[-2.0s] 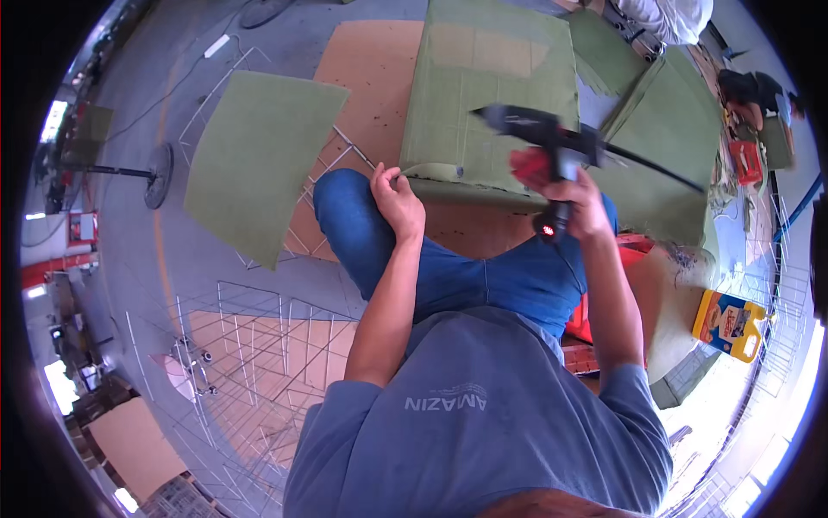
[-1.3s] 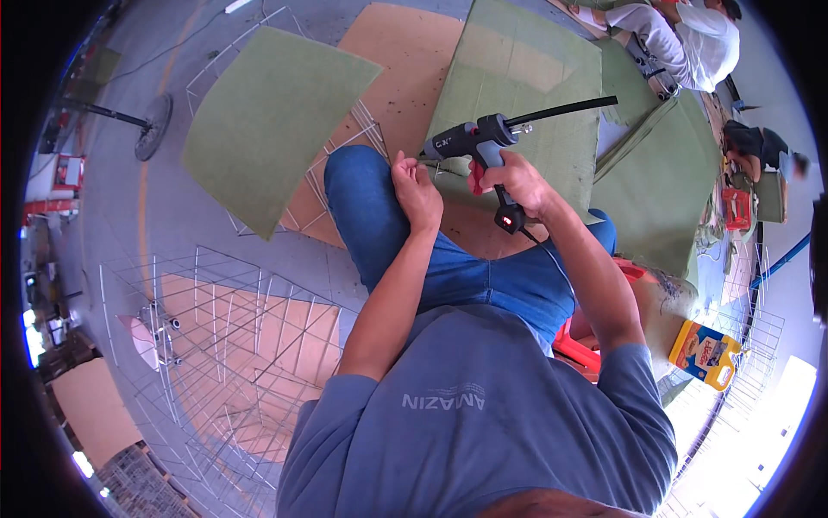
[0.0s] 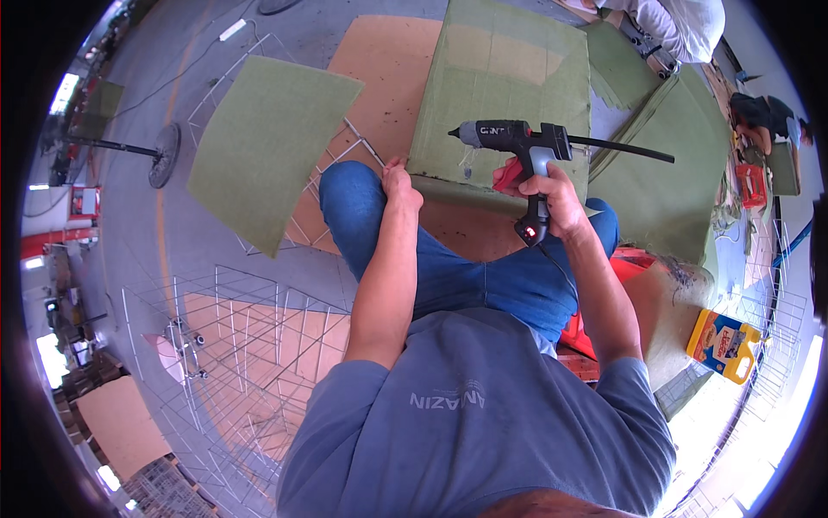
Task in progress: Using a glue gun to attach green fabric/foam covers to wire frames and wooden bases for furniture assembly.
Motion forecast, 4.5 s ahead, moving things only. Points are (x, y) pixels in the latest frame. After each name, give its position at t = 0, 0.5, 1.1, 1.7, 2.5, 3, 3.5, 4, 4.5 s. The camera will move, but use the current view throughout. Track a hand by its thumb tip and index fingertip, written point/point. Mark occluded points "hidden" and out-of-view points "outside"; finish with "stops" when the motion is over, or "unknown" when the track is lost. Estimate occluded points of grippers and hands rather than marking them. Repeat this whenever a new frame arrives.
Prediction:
black hot glue gun: (525, 142) (562, 151) (689, 316) (684, 306) (683, 332) stops
green fabric-covered wire box: (502, 101) (508, 107) (503, 108) (505, 105) (519, 84) (517, 78) (526, 93) (530, 114) (524, 116)
left hand: (403, 156)/(394, 155) (413, 162)/(406, 162) (395, 160)/(387, 162) (427, 161)/(385, 157) (407, 125)/(391, 126) (454, 141)/(421, 117) (423, 119)/(413, 120) (423, 152)/(419, 166) (420, 151)/(414, 169)
right hand: (525, 187)/(509, 171) (551, 198)/(536, 175) (681, 327)/(681, 316) (685, 284)/(690, 292) (604, 136)/(611, 142) (530, 108)/(533, 103) (609, 162)/(580, 175) (604, 178)/(598, 196) (674, 334)/(669, 355)

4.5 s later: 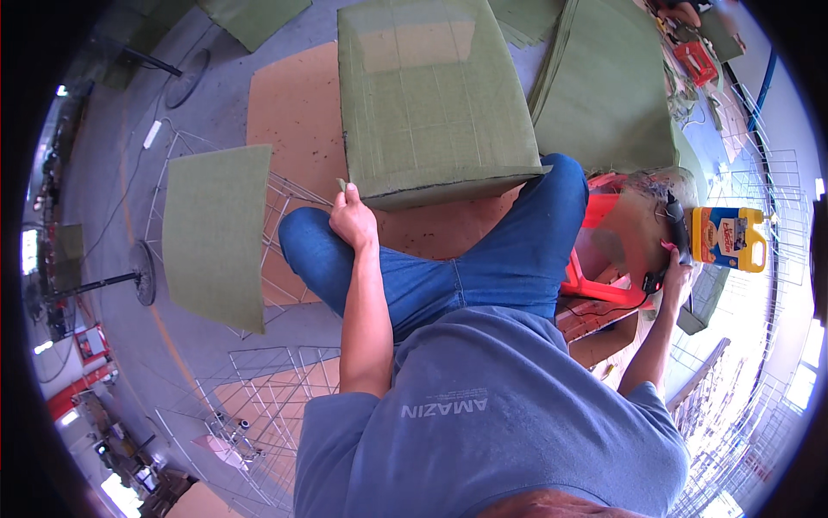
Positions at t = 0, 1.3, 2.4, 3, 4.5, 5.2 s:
black hot glue gun: (678, 238) (417, 172) (401, 158) (415, 144) (484, 132) (498, 135)
green fabric-covered wire box: (433, 104) (425, 97) (418, 94) (414, 92) (412, 101) (417, 101)
left hand: (350, 183)/(354, 201) (349, 188)/(348, 188) (360, 206)/(348, 185) (367, 215)/(358, 187) (374, 214)/(359, 189) (374, 214)/(359, 189)
right hand: (675, 247)/(680, 269) (433, 218)/(411, 200) (418, 187)/(405, 181) (437, 180)/(415, 169) (500, 180)/(472, 153) (510, 181)/(484, 152)

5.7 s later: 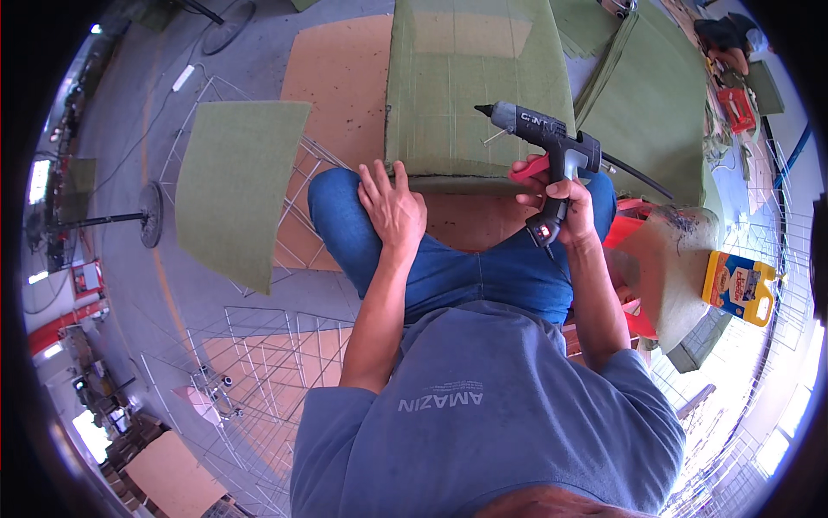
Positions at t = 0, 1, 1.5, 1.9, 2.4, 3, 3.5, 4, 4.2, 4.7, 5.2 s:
black hot glue gun: (559, 142) (554, 144) (557, 145) (561, 146) (553, 144) (536, 147) (519, 135) (523, 132) (564, 141) (592, 163) (586, 162)
left hand: (409, 194)/(397, 164) (430, 192)/(409, 165) (408, 203)/(376, 178) (384, 165)/(383, 166) (388, 163)/(379, 159) (442, 192)/(413, 158) (445, 202)/(435, 166) (449, 209)/(436, 169) (463, 220)/(457, 180) (491, 214)/(496, 180) (491, 222)/(497, 191)
right hand: (553, 190)/(531, 157) (553, 188)/(533, 157) (553, 191)/(530, 160) (555, 194)/(533, 163) (553, 194)/(533, 158) (550, 190)/(524, 170) (535, 165)/(519, 164) (541, 170)/(521, 161) (585, 180)/(554, 161) (602, 203)/(580, 189) (591, 204)/(577, 191)

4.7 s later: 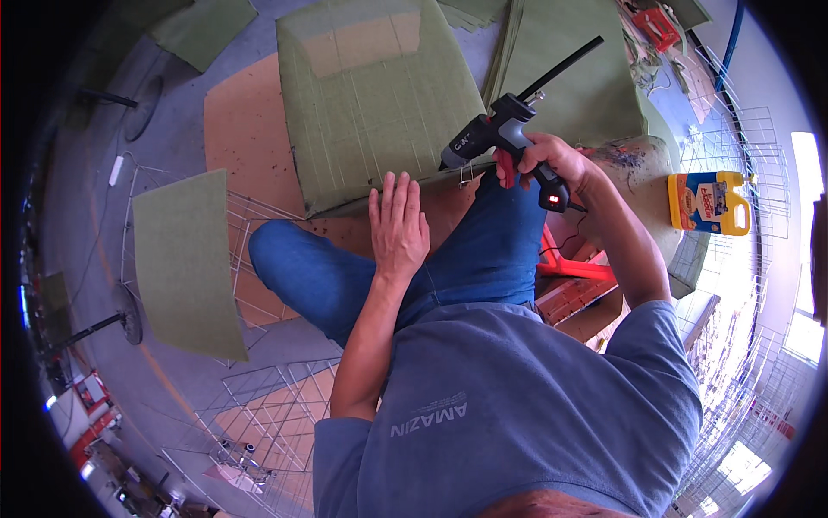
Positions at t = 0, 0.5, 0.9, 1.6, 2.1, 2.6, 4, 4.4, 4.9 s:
black hot glue gun: (499, 131) (493, 133) (576, 132) (652, 196) stops
left hand: (421, 215)/(413, 182) (424, 223)/(419, 191) (441, 230)/(443, 198) (445, 224)/(448, 185) (424, 223)/(434, 203) (398, 222)/(384, 190) (390, 229)/(378, 200) (343, 225)/(310, 200) (365, 184)/(317, 181)
right hand: (524, 167)/(499, 161) (514, 172)/(497, 164) (587, 173)/(568, 159) (656, 210)/(666, 208) (440, 194)/(432, 163) (442, 192)/(434, 161) (442, 190)/(441, 158) (439, 194)/(441, 159) unknown

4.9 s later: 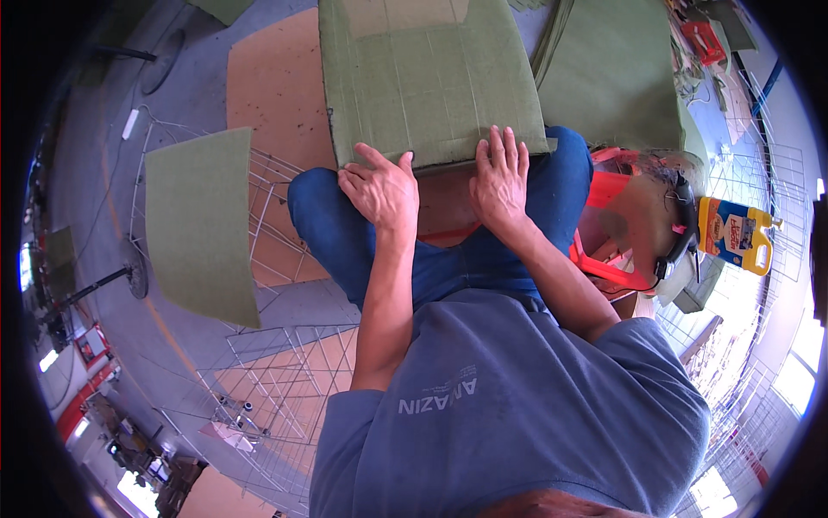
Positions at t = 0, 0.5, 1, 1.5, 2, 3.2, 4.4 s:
green fabric-covered wire box: (427, 78) (432, 77) (425, 69) (421, 54) stops
left hand: (406, 154)/(355, 145) (406, 157)/(357, 143) (405, 153)/(360, 146) (409, 154)/(365, 147) (410, 154)/(366, 147) (412, 155)/(371, 153) (413, 153)/(371, 154)

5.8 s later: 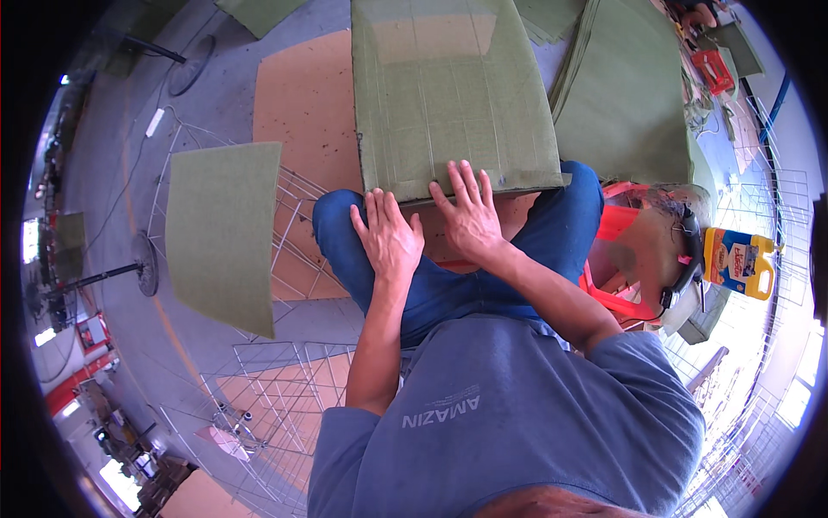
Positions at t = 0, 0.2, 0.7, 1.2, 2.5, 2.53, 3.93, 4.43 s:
black hot glue gun: (690, 246) (690, 246) (690, 246) (690, 246) (690, 246) (690, 246) (709, 219) (424, 180)
green fabric-covered wire box: (450, 98) (449, 99) (452, 103) (445, 103) (449, 87) (427, 92) (444, 109) (438, 100)
left hand: (413, 217)/(387, 194) (412, 216)/(386, 193) (421, 216)/(386, 177) (506, 219)/(484, 180) (425, 133)/(405, 117) (405, 134)/(387, 121) (374, 216)/(360, 194) (369, 219)/(358, 194)
right hand: (451, 218)/(436, 185) (438, 210)/(434, 175) (543, 166)/(558, 131) (550, 112)/(532, 138) (548, 131)/(536, 141) (551, 121)/(537, 134) (680, 239)/(677, 218) (437, 233)/(420, 220)

